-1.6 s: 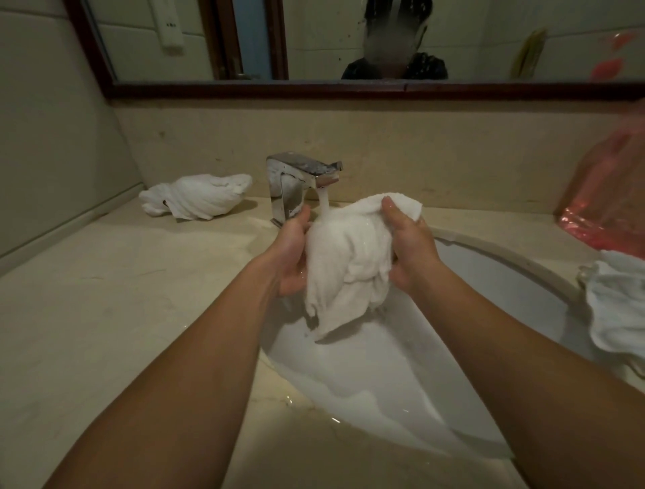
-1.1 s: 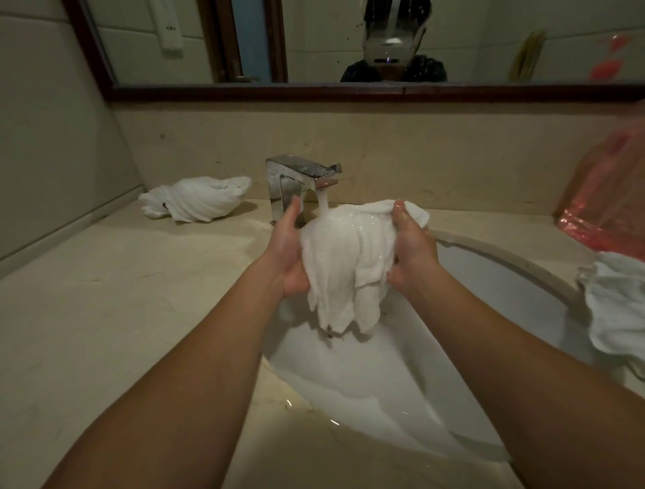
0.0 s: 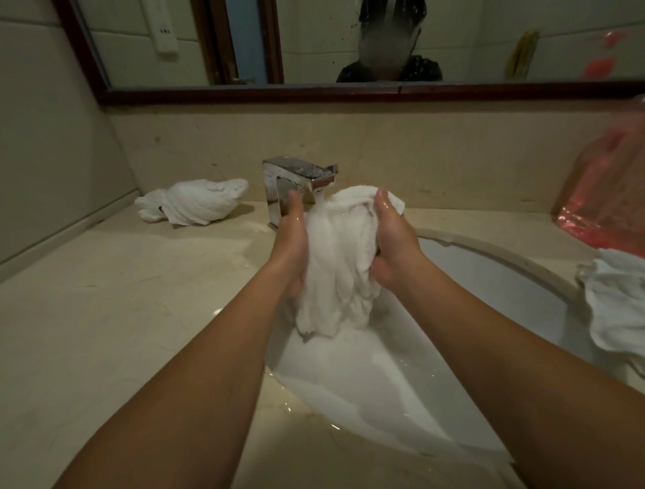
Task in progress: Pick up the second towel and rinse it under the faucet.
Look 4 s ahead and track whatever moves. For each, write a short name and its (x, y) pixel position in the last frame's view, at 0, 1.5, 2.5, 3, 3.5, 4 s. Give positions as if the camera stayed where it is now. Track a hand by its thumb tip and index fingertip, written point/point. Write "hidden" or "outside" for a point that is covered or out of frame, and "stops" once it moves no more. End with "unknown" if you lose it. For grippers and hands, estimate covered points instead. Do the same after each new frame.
wet white towel: (340, 260) (342, 280) (331, 269) (340, 266) stops
left hand: (295, 190)/(317, 219) (296, 195)/(340, 222) (262, 198)/(295, 226) (293, 197)/(327, 222) (285, 186)/(308, 218) (305, 198)/(304, 210)
right hand: (376, 192)/(357, 204) (341, 216)/(334, 232) (340, 233)/(330, 241) (350, 221)/(347, 238) (357, 206)/(342, 225) (361, 202)/(363, 209)

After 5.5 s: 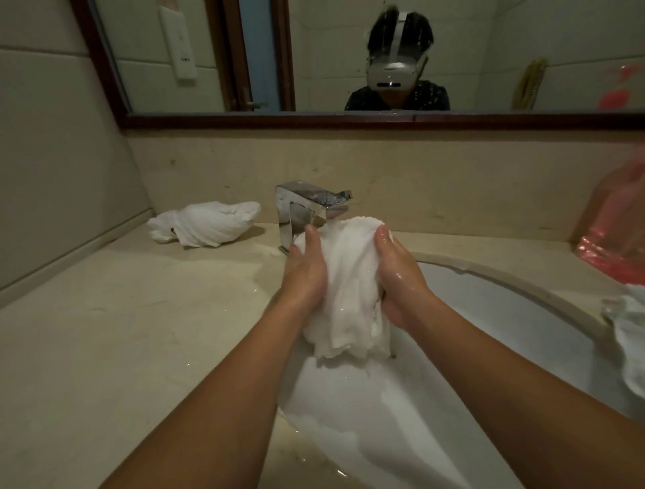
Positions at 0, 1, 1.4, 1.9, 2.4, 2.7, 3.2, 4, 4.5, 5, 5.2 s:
wet white towel: (349, 288) (339, 291) (354, 298) (349, 308) (346, 292) (358, 296) (341, 298) (337, 300) (361, 286) (359, 291) (359, 301)
left hand: (308, 221)/(298, 239) (310, 209)/(335, 238) (301, 226)/(332, 249) (295, 213)/(322, 255) (292, 202)/(317, 246) (307, 218)/(327, 241) (294, 219)/(304, 231) (284, 212)/(298, 230) (309, 225)/(322, 257) (300, 233)/(333, 258) (305, 229)/(313, 259)
right hand: (377, 227)/(359, 232) (362, 228)/(344, 243) (366, 245)/(339, 257) (380, 236)/(345, 244) (381, 231)/(350, 245) (393, 225)/(358, 240) (369, 238)/(358, 240) (372, 236)/(352, 250) (414, 210)/(371, 227) (421, 216)/(400, 228) (402, 229)/(386, 241)

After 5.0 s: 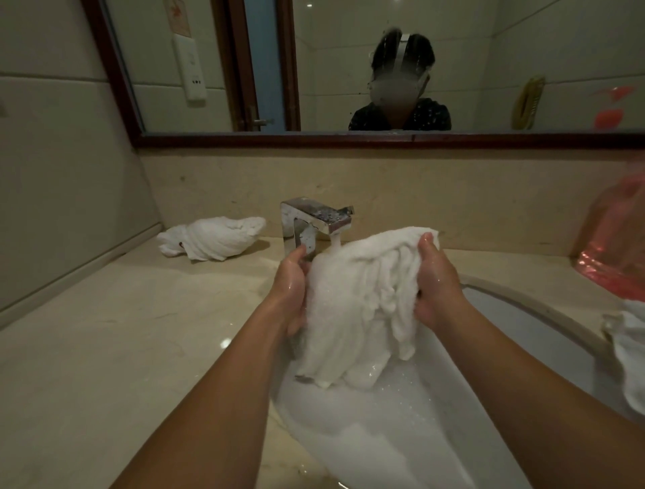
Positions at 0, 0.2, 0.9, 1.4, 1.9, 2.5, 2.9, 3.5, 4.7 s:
wet white towel: (361, 305) (362, 315) (367, 301) (374, 301) (353, 315) (340, 303) (348, 309) (345, 316) (341, 303)
left hand: (304, 248)/(335, 273) (308, 244)/(316, 273) (326, 233)/(345, 265) (371, 267)/(364, 291) (313, 238)/(327, 257) (295, 228)/(314, 253) (305, 234)/(315, 254) (307, 237)/(325, 265) (285, 241)/(308, 269)
right hand: (421, 231)/(401, 243) (403, 245)/(388, 255) (413, 229)/(374, 242) (425, 232)/(397, 243) (394, 241)/(381, 244) (375, 257)/(349, 270) (391, 251)/(351, 266) (381, 251)/(364, 267) (388, 247)/(367, 248)

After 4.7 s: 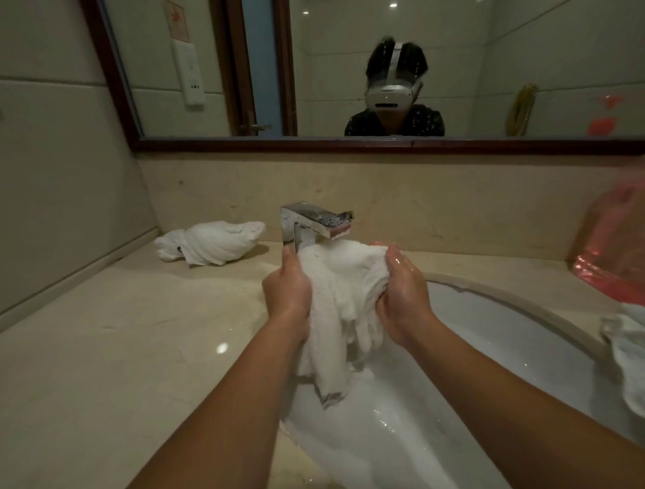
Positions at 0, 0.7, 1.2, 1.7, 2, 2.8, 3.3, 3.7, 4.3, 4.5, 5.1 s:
wet white towel: (342, 308) (331, 326) (358, 324) (364, 323) (343, 332) (353, 313) (347, 313) (353, 310) (346, 322) (344, 322) (364, 308)
left hand: (286, 246)/(309, 273) (306, 241)/(332, 263) (298, 244)/(324, 261) (301, 248)/(336, 274) (273, 250)/(305, 270) (302, 230)/(316, 269) (284, 233)/(307, 262) (311, 229)/(332, 261) (301, 238)/(317, 262) (292, 244)/(314, 271) (313, 254)/(347, 279)
right hand: (389, 251)/(367, 253) (340, 241)/(334, 248) (381, 261)/(366, 260) (390, 261)/(371, 264) (368, 263)/(336, 296) (376, 248)/(359, 267) (370, 266)/(362, 276) (368, 255)/(348, 267) (373, 257)/(354, 277) (379, 255)/(362, 272) (411, 243)/(394, 250)

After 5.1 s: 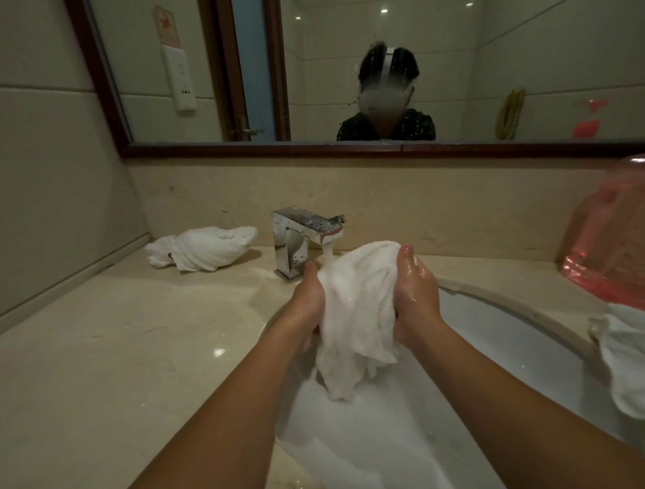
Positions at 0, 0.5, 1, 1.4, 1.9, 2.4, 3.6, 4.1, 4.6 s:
wet white towel: (357, 313) (350, 315) (342, 322) (340, 325) (340, 326) (342, 319) (331, 297) (330, 307) (338, 307)
left hand: (305, 259)/(339, 283) (304, 257)/(336, 275) (280, 249)/(297, 265) (280, 249)/(300, 269) (277, 251)/(297, 271) (280, 241)/(314, 269) (276, 232)/(308, 260) (284, 236)/(294, 265) (306, 232)/(313, 262)
right hand: (402, 246)/(386, 254) (389, 254)/(374, 262) (371, 272)/(358, 275) (371, 275)/(356, 281) (372, 275)/(356, 283) (366, 261)/(355, 276) (355, 259)/(346, 272) (353, 264)/(347, 259) (359, 260)/(351, 264)

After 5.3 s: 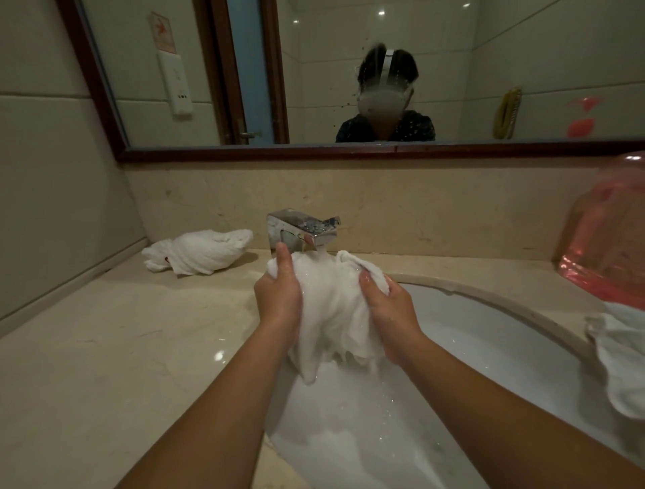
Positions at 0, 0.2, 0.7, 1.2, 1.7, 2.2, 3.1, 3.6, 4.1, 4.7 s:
wet white towel: (331, 308) (331, 309) (330, 310) (343, 323) (344, 317) (347, 336) (328, 317) (334, 314) (348, 310) (337, 311)
left hand: (279, 241)/(292, 267) (280, 240)/(292, 267) (281, 239)/(300, 271) (292, 253)/(351, 276) (292, 247)/(320, 263) (297, 261)/(344, 298) (262, 246)/(292, 276) (273, 247)/(294, 263) (293, 246)/(342, 264) (280, 236)/(317, 257)
right hand: (365, 268)/(360, 266) (363, 270)/(360, 270) (363, 271)/(361, 271) (339, 263)/(343, 269) (374, 254)/(336, 268) (389, 255)/(354, 271) (367, 263)/(353, 269) (375, 262)/(375, 264) (382, 258)/(354, 281) (372, 254)/(365, 256)

